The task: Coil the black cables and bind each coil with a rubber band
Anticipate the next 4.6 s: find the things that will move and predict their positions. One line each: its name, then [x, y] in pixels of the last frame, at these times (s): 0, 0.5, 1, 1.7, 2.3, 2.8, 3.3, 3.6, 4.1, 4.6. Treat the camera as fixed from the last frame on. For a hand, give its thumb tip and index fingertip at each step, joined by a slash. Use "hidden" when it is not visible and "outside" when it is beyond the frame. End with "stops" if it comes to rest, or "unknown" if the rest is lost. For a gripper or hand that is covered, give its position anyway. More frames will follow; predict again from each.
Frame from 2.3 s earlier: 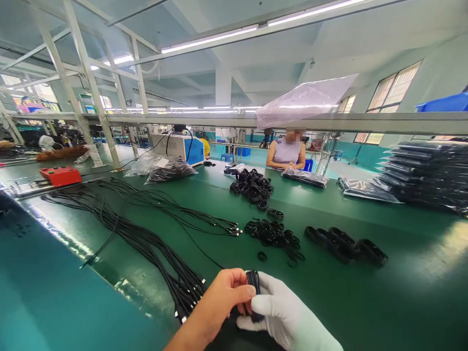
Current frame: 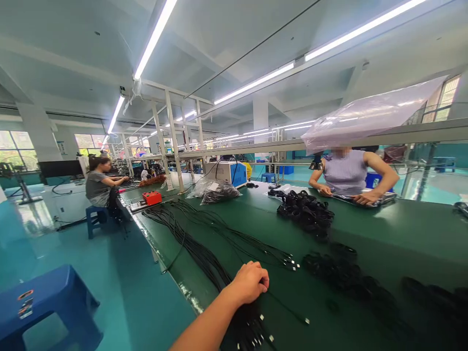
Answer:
black cable: [264, 287] [235, 237] [231, 208] outside [359, 350] outside outside outside outside outside
left hand: [270, 282]/[266, 279] [243, 235]/[240, 230] [227, 207]/[232, 210] [304, 334]/outside outside [310, 322]/[314, 338] unknown

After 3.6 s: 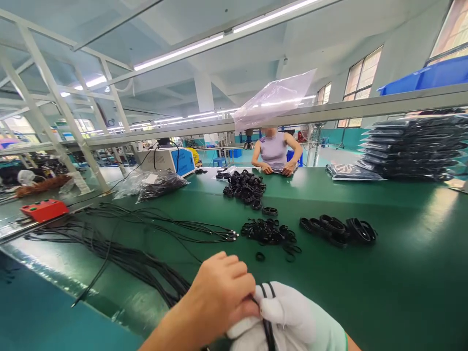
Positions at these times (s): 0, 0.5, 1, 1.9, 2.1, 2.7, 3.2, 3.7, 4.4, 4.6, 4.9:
black cable: [266, 317] [272, 288] [264, 307] [260, 312] [269, 293] [260, 315] [261, 323] [264, 319] [276, 328] [278, 332] [277, 337]
left hand: [268, 303]/[249, 302] [237, 309]/[241, 316] [249, 280]/[248, 290] [246, 287]/[247, 298] [233, 285]/[239, 299] [254, 303]/[246, 305] [247, 292]/[241, 304] [251, 307]/[256, 301] [257, 322]/[269, 318] [259, 318]/[274, 310] [265, 323]/[282, 313]
right hand: [260, 303]/[231, 308] [268, 268]/[255, 260] [260, 316]/[238, 314] [258, 328]/[242, 313] [268, 268]/[252, 255] [250, 316]/[236, 310] [253, 321]/[241, 325] [252, 317]/[238, 331] [267, 339]/[249, 341] [270, 344]/[250, 345] [267, 348]/[248, 342]

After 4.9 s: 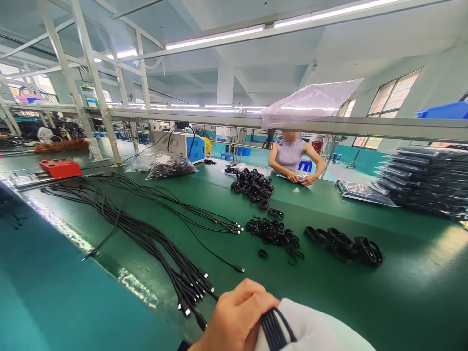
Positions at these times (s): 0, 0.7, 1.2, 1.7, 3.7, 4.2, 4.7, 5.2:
black cable: [274, 329] [268, 304] [268, 303] [259, 309] [275, 281] [280, 286] [264, 296] [288, 296]
black rubber band: hidden hidden hidden hidden [250, 283] [258, 293] [264, 302] [271, 312]
left hand: [264, 314]/[281, 308] [257, 286]/[274, 295] [251, 283]/[258, 276] [243, 290]/[255, 287] unknown
right hand: [266, 336]/[245, 327] [258, 329]/[246, 270] [259, 300]/[241, 294] [247, 313]/[237, 307] [272, 299]/[253, 280] [267, 297]/[257, 269] [244, 293]/[242, 261] [274, 313]/[268, 281]

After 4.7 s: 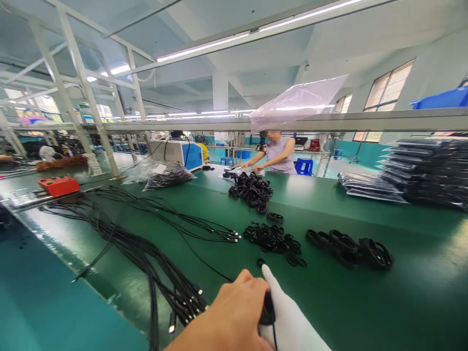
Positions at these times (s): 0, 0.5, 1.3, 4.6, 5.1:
black cable: [268, 310] [293, 312] [273, 312] hidden [391, 284]
black cable: hidden hidden hidden [238, 261] [243, 295]
black rubber band: [267, 319] [274, 330] hidden hidden hidden
left hand: outside/[270, 296] [256, 320]/[257, 340] [251, 286]/[274, 285] [229, 253]/[233, 253] [243, 286]/[240, 294]
right hand: [246, 308]/[243, 271] [277, 332]/[269, 294] [274, 302]/[257, 303] [245, 273]/[240, 263] [245, 312]/[248, 313]

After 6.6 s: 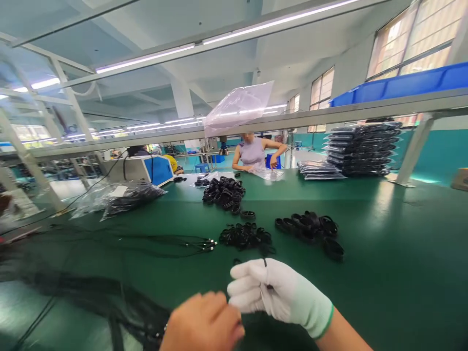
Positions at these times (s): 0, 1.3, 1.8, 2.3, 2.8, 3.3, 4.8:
black cable: [262, 288] [247, 307] [250, 305] [247, 308] [247, 326] [248, 309] [254, 321]
left hand: [236, 321]/[233, 327] [236, 281]/[232, 290] [243, 320]/[233, 330] unknown
right hand: [252, 266]/[247, 278] [251, 323]/[236, 317] [236, 292]/[225, 286] [241, 298]/[241, 293] [233, 316]/[225, 322] [248, 279]/[234, 271] [249, 323]/[231, 330]

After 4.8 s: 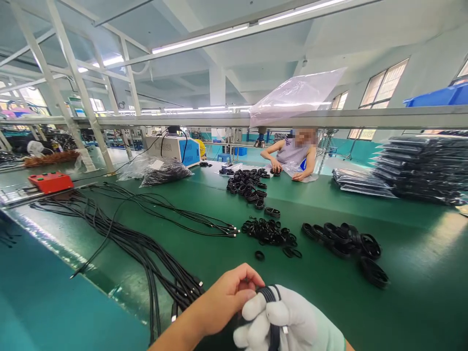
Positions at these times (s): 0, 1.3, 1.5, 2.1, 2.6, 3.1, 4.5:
black cable: [272, 312] [267, 310] [263, 310] [265, 308] [258, 313] [256, 314] [280, 272]
left hand: [258, 298]/[260, 289] [256, 298]/[273, 301] [253, 294]/[270, 302] [252, 293]/[261, 274] [242, 300]/[252, 284] [238, 310]/[255, 286] [231, 261]/[236, 259]

